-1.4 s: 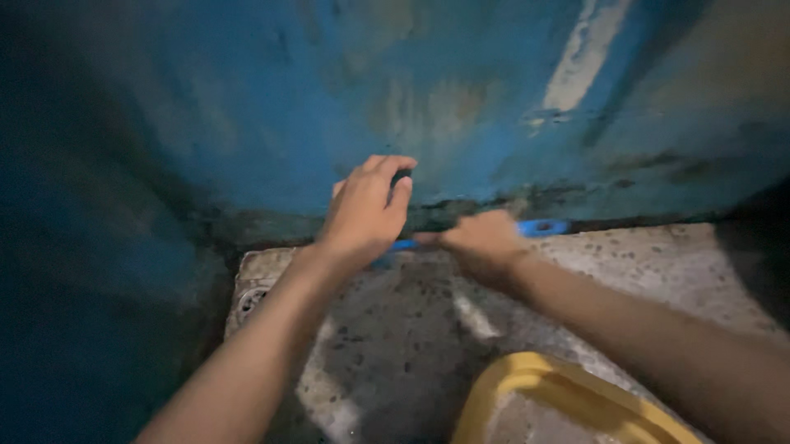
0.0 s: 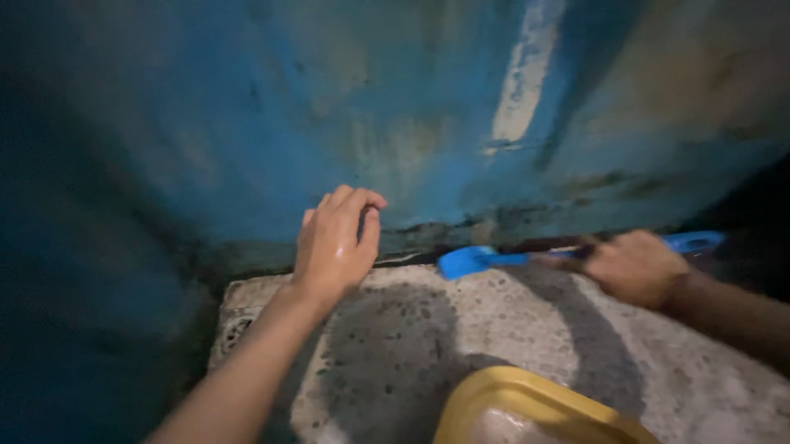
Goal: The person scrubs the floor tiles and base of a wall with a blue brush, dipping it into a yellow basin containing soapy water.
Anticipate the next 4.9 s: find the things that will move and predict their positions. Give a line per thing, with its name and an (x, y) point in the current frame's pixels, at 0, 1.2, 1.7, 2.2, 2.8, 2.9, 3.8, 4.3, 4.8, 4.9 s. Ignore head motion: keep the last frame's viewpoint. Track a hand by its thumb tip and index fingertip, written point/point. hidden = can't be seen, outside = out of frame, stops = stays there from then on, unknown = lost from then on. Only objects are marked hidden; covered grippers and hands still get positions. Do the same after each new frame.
blue long-handled scrub brush: (574, 254) (670, 255) (474, 271) (652, 256) (686, 270) (660, 263) (625, 267) (553, 249) (487, 197) (480, 223)
left hand: (371, 210)/(377, 205) (477, 199)/(483, 191) (464, 207)/(469, 200) (467, 204)/(471, 199) (446, 203)/(451, 195) (449, 204)/(456, 198) (441, 204)/(446, 200) (412, 188)/(420, 184) (364, 166)/(372, 159) (359, 170)/(366, 161)
right hand: (598, 268)/(537, 254) (693, 263)/(617, 247) (488, 281)/(453, 270) (676, 277)/(634, 262) (703, 284)/(664, 274) (689, 277)/(644, 259) (655, 284)/(611, 266) (563, 273)/(510, 245) (507, 221)/(452, 202) (491, 237)/(430, 220)

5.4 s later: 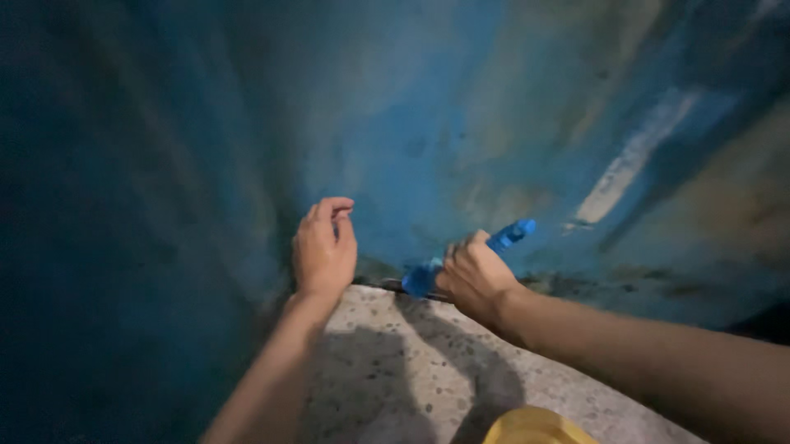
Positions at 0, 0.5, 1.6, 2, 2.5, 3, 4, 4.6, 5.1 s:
blue long-handled scrub brush: (467, 259) (492, 257) (481, 321) (610, 357) (515, 325) (591, 341) (551, 356) (729, 405) (751, 431)
left hand: (344, 212)/(348, 205) (356, 223)/(359, 214) (438, 247)/(443, 243) (466, 244)/(470, 240) (458, 249)/(462, 245) (456, 242)/(461, 240) (532, 266)/(534, 264) (507, 283)/(509, 281) (618, 307)/(617, 300)
right hand: (464, 285)/(468, 272) (499, 286)/(503, 279) (494, 334)/(465, 315) (610, 366)/(598, 347) (520, 338)/(506, 324) (594, 353)/(579, 334) (545, 376)/(549, 364) (735, 416)/(728, 424) outside

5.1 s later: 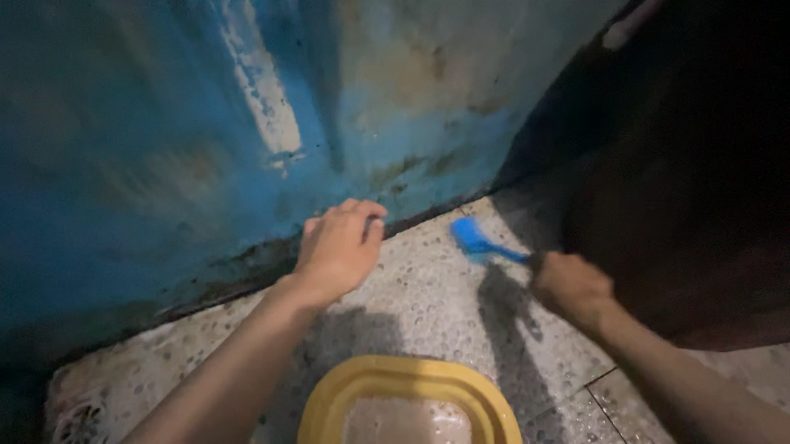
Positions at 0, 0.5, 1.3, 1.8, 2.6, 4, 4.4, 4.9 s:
blue long-handled scrub brush: (531, 261) (420, 307) (527, 265) (533, 296) outside outside outside outside
yellow plastic basin: (407, 419) (407, 419) (407, 419) (407, 419) (407, 419) outside outside outside
left hand: (377, 226)/(381, 215) (372, 221)/(371, 215) (390, 222)/(391, 215) (426, 232)/(427, 224) (565, 383)/(565, 358) (654, 408)/(639, 400) (757, 427)/(770, 430) outside
right hand: (536, 275)/(537, 288) (411, 317)/(412, 313) (526, 283)/(530, 290) (539, 313)/(533, 303) outside outside outside outside

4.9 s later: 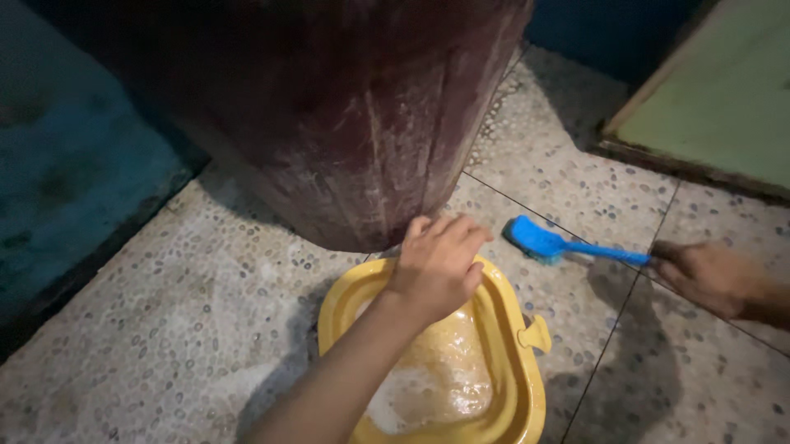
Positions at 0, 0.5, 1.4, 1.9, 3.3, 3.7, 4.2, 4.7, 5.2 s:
blue long-handled scrub brush: (636, 258) (600, 263) (600, 263) (600, 263) outside outside (710, 257) (596, 140) (615, 133)
yellow plastic basin: (432, 364) (432, 364) (432, 364) (432, 364) (561, 258) (593, 225) (586, 242) (611, 270) (612, 269)
left hand: (479, 267)/(493, 237) (465, 225)/(471, 189) unknown
right hand: (659, 267)/(658, 258) (590, 253)/(590, 251) outside (586, 108)/(567, 70) (737, 138)/(731, 132) outside (665, 271)/(650, 263) (547, 140)/(528, 135) (546, 161)/(532, 150)

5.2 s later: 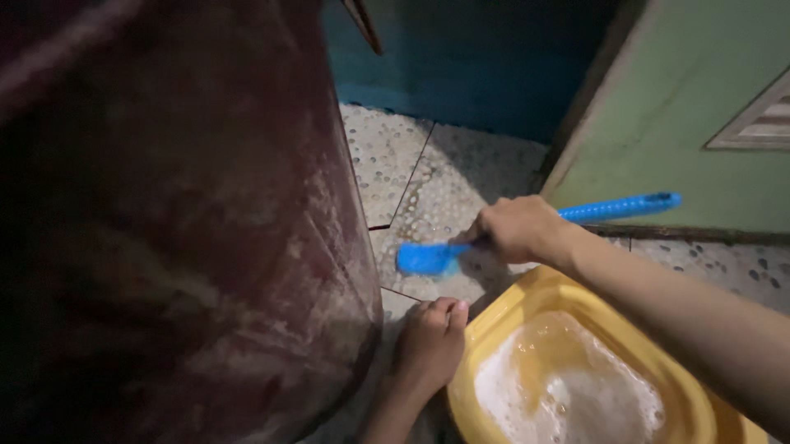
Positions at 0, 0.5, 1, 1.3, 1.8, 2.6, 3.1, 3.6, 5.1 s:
blue long-handled scrub brush: (537, 224) (742, 370) outside outside (746, 358) outside outside outside outside
yellow plastic basin: (586, 382) (573, 389) (580, 395) (573, 387) (573, 387) (573, 387) (573, 387) (557, 409) outside
left hand: (459, 302)/(458, 306) (492, 320)/(479, 293) (542, 329)/(521, 269) (685, 320)/(676, 275) (673, 323)/(641, 280) (673, 326)/(648, 290) (691, 354)/(660, 332) (525, 285)/(524, 254) (713, 428)/(712, 387)
right hand: (477, 253)/(459, 241) (728, 389)/(657, 348) outside/(751, 344) outside (748, 375)/(739, 373) outside outside outside/(649, 411) outside

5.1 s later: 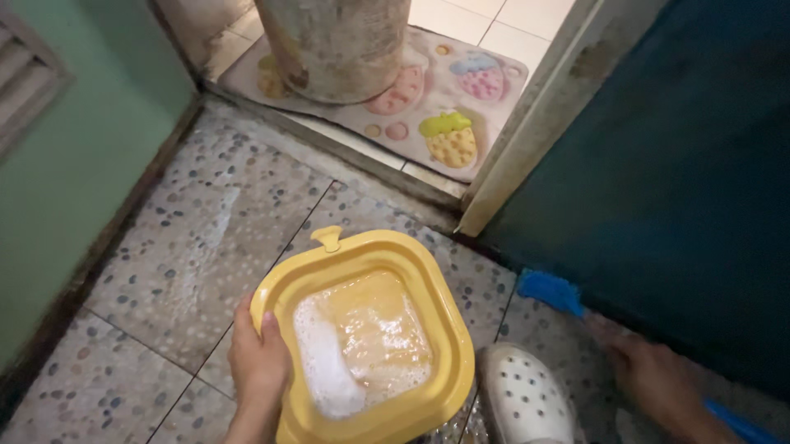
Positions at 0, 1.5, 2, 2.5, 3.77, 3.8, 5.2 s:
blue long-handled scrub brush: (636, 352) (519, 324) (548, 340) (723, 377) (535, 414) outside (606, 437)
yellow plastic basin: (360, 339) (420, 328) (420, 328) (413, 316) (337, 304) stops
left hand: (269, 316)/(249, 296) (396, 325)/(367, 277) (461, 355)/(427, 302) (467, 394)/(479, 351) (420, 377)/(424, 331) (422, 374)/(427, 328) (473, 379)/(496, 333)
right hand: (606, 347)/(592, 325) (523, 336)/(483, 305) (551, 348)/(532, 325) (726, 387)/(715, 362) outside outside outside/(582, 415)

